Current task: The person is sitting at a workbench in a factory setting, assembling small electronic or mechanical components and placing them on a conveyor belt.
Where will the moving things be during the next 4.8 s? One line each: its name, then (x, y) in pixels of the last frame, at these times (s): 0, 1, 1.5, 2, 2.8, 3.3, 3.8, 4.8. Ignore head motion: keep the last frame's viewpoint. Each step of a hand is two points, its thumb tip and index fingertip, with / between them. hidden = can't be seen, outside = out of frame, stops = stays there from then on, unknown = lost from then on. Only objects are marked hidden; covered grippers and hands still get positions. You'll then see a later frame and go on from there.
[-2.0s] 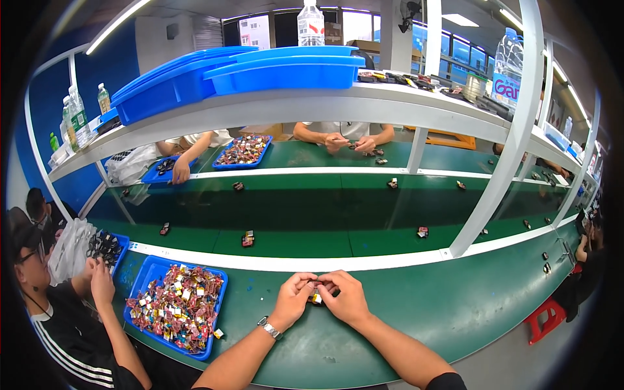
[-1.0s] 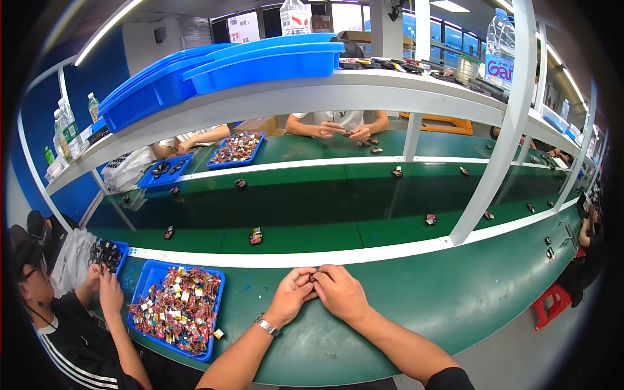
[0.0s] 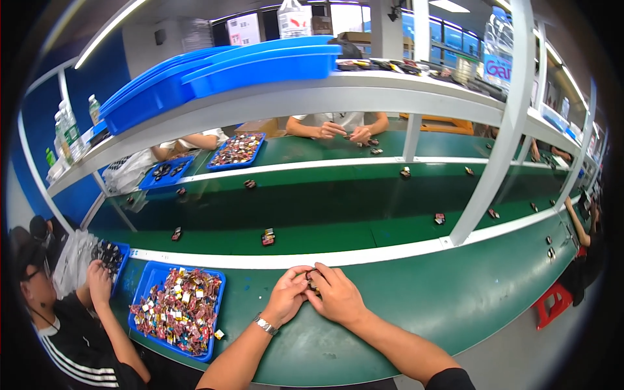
small black housing with red circuit board and battery: (313, 284) (382, 228) stops
small black housing with red circuit board and battery: (268, 237) (280, 236) (311, 303) (320, 289) (324, 291) stops
left hand: (305, 280)/(309, 268) (286, 262)/(283, 278) (316, 284)/(327, 288) (315, 286)/(323, 276) (320, 294)/(328, 278) (318, 290)/(325, 279) (316, 288)/(322, 278) (313, 288)/(319, 280)
right hand: (313, 291)/(313, 276) (286, 242)/(300, 225) (331, 304)/(325, 266) (332, 294)/(327, 285) (330, 295)/(329, 290) (326, 295)/(325, 290) (324, 294)/(321, 287) (323, 296)/(319, 288)

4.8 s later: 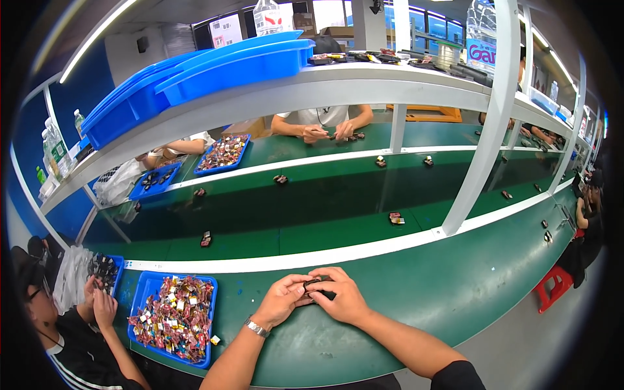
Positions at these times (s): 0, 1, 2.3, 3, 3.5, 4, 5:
small black housing with red circuit board and battery: (315, 288) (316, 285) (321, 287) (323, 287) (322, 286) (346, 264) (389, 220)
small black housing with red circuit board and battery: (206, 239) (206, 239) (206, 239) (206, 239) (206, 239) (206, 239) (324, 282)
left hand: (303, 287)/(309, 279) (305, 283)/(311, 275) (309, 283)/(314, 276) (309, 286)/(313, 277) (309, 286)/(311, 275) (285, 272)/(288, 271) (294, 268)/(305, 271)
right hand: (314, 295)/(309, 287) (317, 289)/(312, 282) (319, 287)/(316, 280) (316, 282)/(318, 276) (320, 279)/(322, 272) (342, 220)/(348, 209) (319, 295)/(318, 272)

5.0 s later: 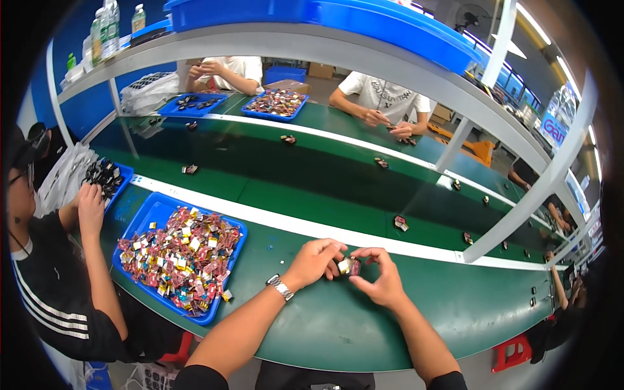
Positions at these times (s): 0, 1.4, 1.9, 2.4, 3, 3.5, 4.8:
left hand: (334, 243)/(341, 250) (338, 261)/(345, 256) (339, 263)/(346, 256) (341, 267)/(345, 257) (336, 262)/(342, 255) stops
right hand: (350, 278)/(360, 254) (352, 274)/(353, 268) (348, 274)/(348, 269) (347, 277)/(346, 273) (343, 273)/(343, 265) (342, 274)/(340, 265) (349, 269)/(350, 261)

